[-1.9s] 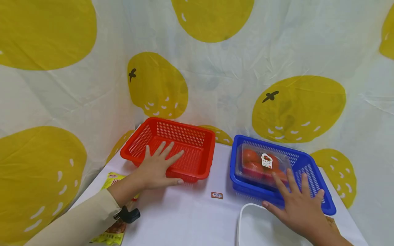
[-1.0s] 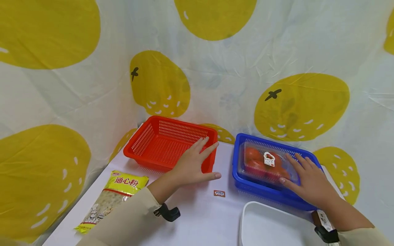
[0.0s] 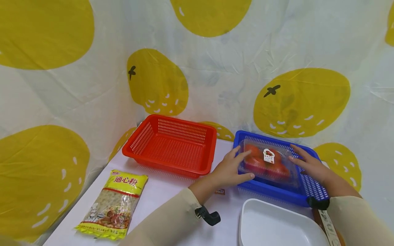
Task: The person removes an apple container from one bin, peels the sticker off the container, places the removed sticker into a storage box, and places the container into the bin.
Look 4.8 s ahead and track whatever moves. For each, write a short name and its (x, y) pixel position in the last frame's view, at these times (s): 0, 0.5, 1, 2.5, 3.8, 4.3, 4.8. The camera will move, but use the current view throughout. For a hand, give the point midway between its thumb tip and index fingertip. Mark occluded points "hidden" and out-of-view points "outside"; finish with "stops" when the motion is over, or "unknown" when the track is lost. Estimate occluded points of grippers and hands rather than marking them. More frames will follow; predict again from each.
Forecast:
clear plastic container of red fruit: (268, 161) (268, 161) (268, 161) (269, 161) (283, 151) (272, 157) (259, 165)
white sticker with red fruit picture: (268, 156) (268, 156) (268, 156) (269, 155) (285, 145) (275, 150) (260, 157)
left hand: (257, 164) (251, 166) (250, 167) (249, 168) (249, 165) (251, 145) (228, 136)
right hand: (296, 152) (298, 148) (294, 150) (291, 152) (311, 145) unknown

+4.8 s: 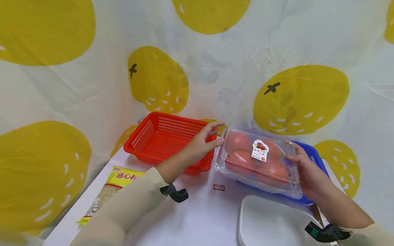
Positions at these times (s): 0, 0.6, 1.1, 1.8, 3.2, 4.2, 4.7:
clear plastic container of red fruit: (259, 159) (210, 177) (183, 204) (170, 218) stops
white sticker with red fruit picture: (260, 150) (213, 170) (185, 198) (174, 216) (172, 218) (221, 211) (275, 231)
left hand: (228, 132) (192, 143) (166, 170) (165, 181) unknown
right hand: (292, 147) (246, 167) (217, 191) (207, 207) (179, 205) (226, 198) (283, 219)

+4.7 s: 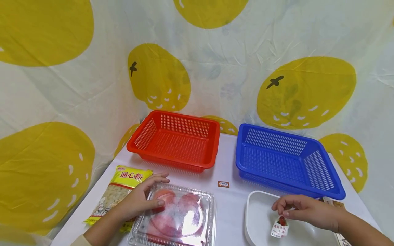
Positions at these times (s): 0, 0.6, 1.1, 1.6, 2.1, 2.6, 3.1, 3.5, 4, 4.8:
clear plastic container of red fruit: (175, 216) (175, 216) (175, 216) (175, 216) (172, 216) (172, 216) (176, 204) (186, 181) (191, 151) (181, 129)
left hand: (171, 192) (170, 191) (143, 146) (139, 139) (144, 143) stops
right hand: (287, 215) (281, 226) (243, 208) (214, 201) (205, 202) (206, 202) (213, 188) (226, 165) (229, 136) (206, 115)

